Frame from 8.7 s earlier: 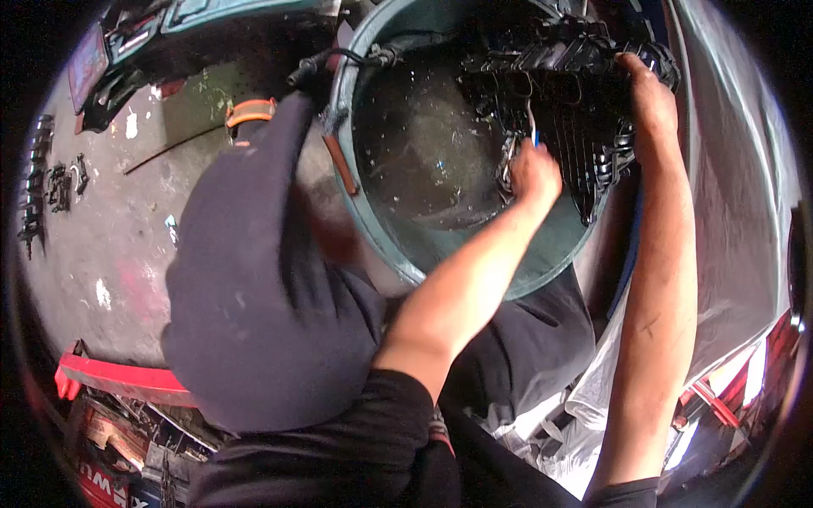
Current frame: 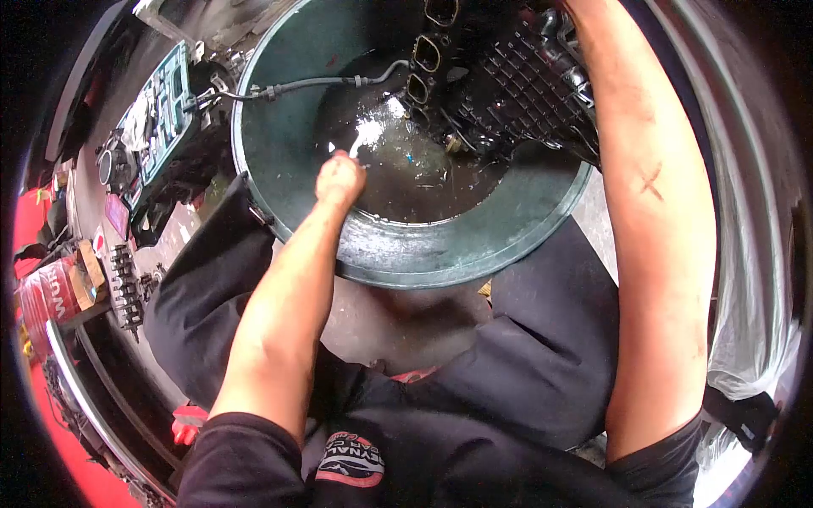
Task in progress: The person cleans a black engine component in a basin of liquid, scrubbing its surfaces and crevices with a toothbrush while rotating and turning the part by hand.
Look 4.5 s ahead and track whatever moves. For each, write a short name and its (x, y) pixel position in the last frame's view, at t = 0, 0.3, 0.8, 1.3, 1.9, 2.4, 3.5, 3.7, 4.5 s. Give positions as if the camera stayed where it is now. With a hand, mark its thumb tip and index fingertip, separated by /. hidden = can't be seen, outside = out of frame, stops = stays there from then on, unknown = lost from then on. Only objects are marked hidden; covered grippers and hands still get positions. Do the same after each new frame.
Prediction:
black plastic intake manifold: (508, 83) (506, 65) (464, 42) (478, 61) (470, 87) (472, 83) (458, 70) (463, 71) (472, 81)
blue and white toothbrush: (354, 149) (379, 178) (351, 136) (414, 152) (443, 131) (464, 118) (455, 107) (456, 95) (435, 137)
left hand: (354, 168)/(346, 170) (368, 200)/(362, 197) (352, 162)/(343, 155) (420, 183)/(425, 186) (453, 154)/(448, 164) (473, 133)/(483, 143) (458, 129)/(462, 142) (457, 108)/(460, 126) (438, 157)/(433, 163)

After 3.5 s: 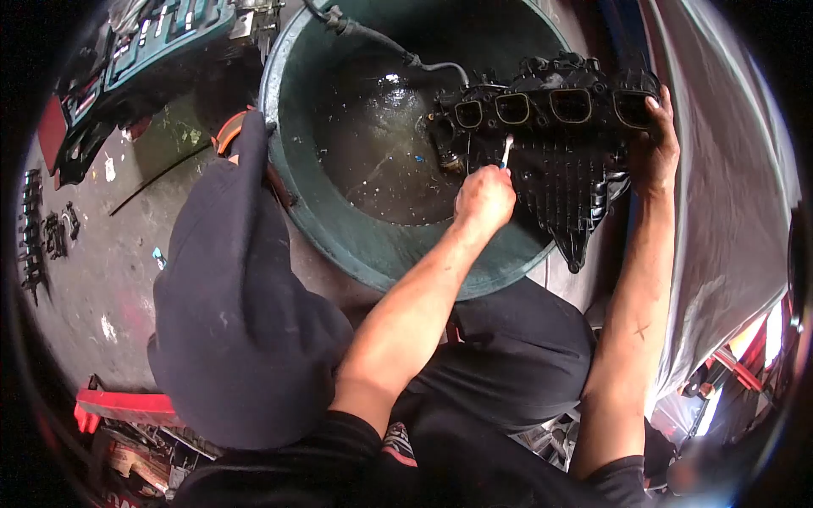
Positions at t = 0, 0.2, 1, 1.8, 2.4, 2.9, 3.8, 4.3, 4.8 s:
black plastic intake manifold: (549, 146) (550, 148) (549, 158) (558, 158) (552, 165) (554, 161) (560, 168) (555, 163) (555, 159)
blue and white toothbrush: (506, 155) (507, 142) (494, 182) (509, 181) (508, 160) (530, 163) (488, 179) (527, 163) (541, 164)
left hand: (502, 176)/(494, 185) (505, 155)/(494, 168) (490, 201)/(480, 202) (512, 205)/(502, 211) (504, 182)/(494, 185) (522, 191)/(515, 185) (478, 200)/(470, 199) (514, 188)/(509, 187) (527, 193)/(521, 186)
right hand: (649, 101)/(653, 84) (651, 105)/(654, 88) (647, 111)/(652, 89) (651, 103)/(662, 107) (653, 115)/(660, 108) (652, 111)/(658, 96) (654, 113)/(660, 99) (652, 117)/(657, 101) (645, 112)/(660, 98)

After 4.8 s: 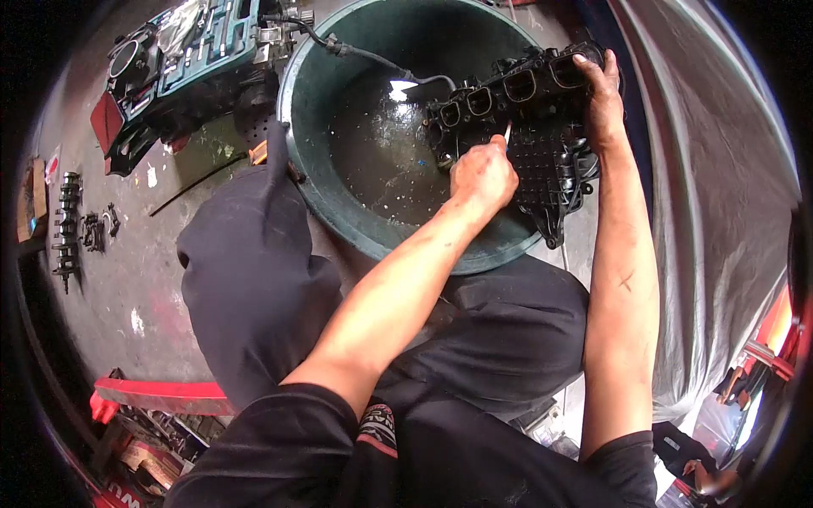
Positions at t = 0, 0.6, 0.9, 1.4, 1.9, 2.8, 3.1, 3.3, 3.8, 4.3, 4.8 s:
blue and white toothbrush: (507, 135) (490, 131) (503, 129) (484, 147) (474, 149) (525, 144) (520, 151) (399, 130) (516, 160) (476, 160) (494, 178)
left hand: (499, 162)/(495, 158) (477, 159)/(471, 154) (487, 157)/(488, 148) (459, 162)/(462, 160) (460, 175)/(456, 164) (512, 179)/(506, 167) (502, 187)/(494, 176) (402, 155)/(393, 152) (508, 192)/(497, 183) (478, 183)/(472, 182) (488, 197)/(481, 200)
right hand: (577, 59)/(605, 53) (576, 58)/(603, 51) (581, 55)/(603, 51) (583, 60)/(605, 55) (574, 51)/(603, 48) (577, 55)/(603, 49) (579, 55)/(601, 50) (579, 55)/(604, 53) (571, 43)/(603, 44) (577, 49)/(609, 54) unknown

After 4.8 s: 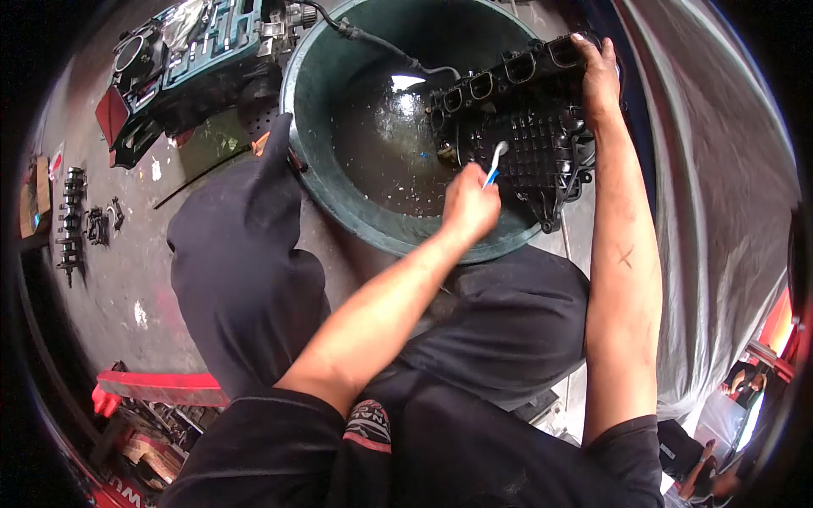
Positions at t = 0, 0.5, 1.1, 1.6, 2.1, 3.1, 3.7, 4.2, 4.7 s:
black plastic intake manifold: (518, 120) (517, 119) (518, 118) (527, 132) (529, 111) (530, 104) (540, 119) (560, 116) (560, 119)
blue and white toothbrush: (494, 166) (481, 167) (493, 158) (463, 128) (415, 141) (526, 104) (444, 108) (477, 114) (561, 75)
left hand: (489, 185)/(481, 188) (486, 198)/(477, 196) (491, 181)/(479, 180) (463, 149)/(455, 143) (417, 157)/(412, 153) (518, 135)/(513, 129) (439, 134)/(431, 127) (468, 135)/(448, 140) (538, 86)/(520, 76)

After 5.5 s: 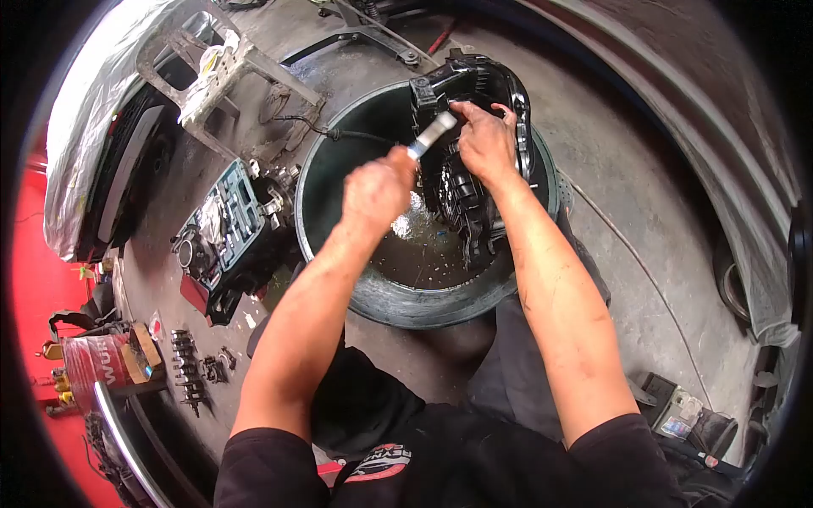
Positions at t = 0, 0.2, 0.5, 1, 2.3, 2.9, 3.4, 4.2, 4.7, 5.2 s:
black plastic intake manifold: (470, 152) (472, 155) (469, 153) (469, 153) (487, 133) (481, 130) (479, 130) stops
blue and white toothbrush: (428, 137) (426, 155) (429, 149) (431, 154) hidden (495, 63) (476, 93) (361, 81) (392, 93) (382, 95)
left hand: (414, 165)/(404, 167) (414, 180)/(402, 183) (423, 171)/(411, 181) (425, 171)/(422, 185) (503, 66)/(499, 61) (494, 30)/(491, 28) (470, 63)/(464, 58) (341, 93)/(337, 90) (383, 91)/(385, 88) (383, 96)/(368, 91)
right hand: (471, 125)/(454, 104) (465, 118)/(456, 104) (445, 117)/(456, 112) (445, 114)/(452, 112) (438, 119)/(449, 127) (437, 119)/(446, 126) (432, 119)/(443, 128) (435, 127)/(444, 133) stops

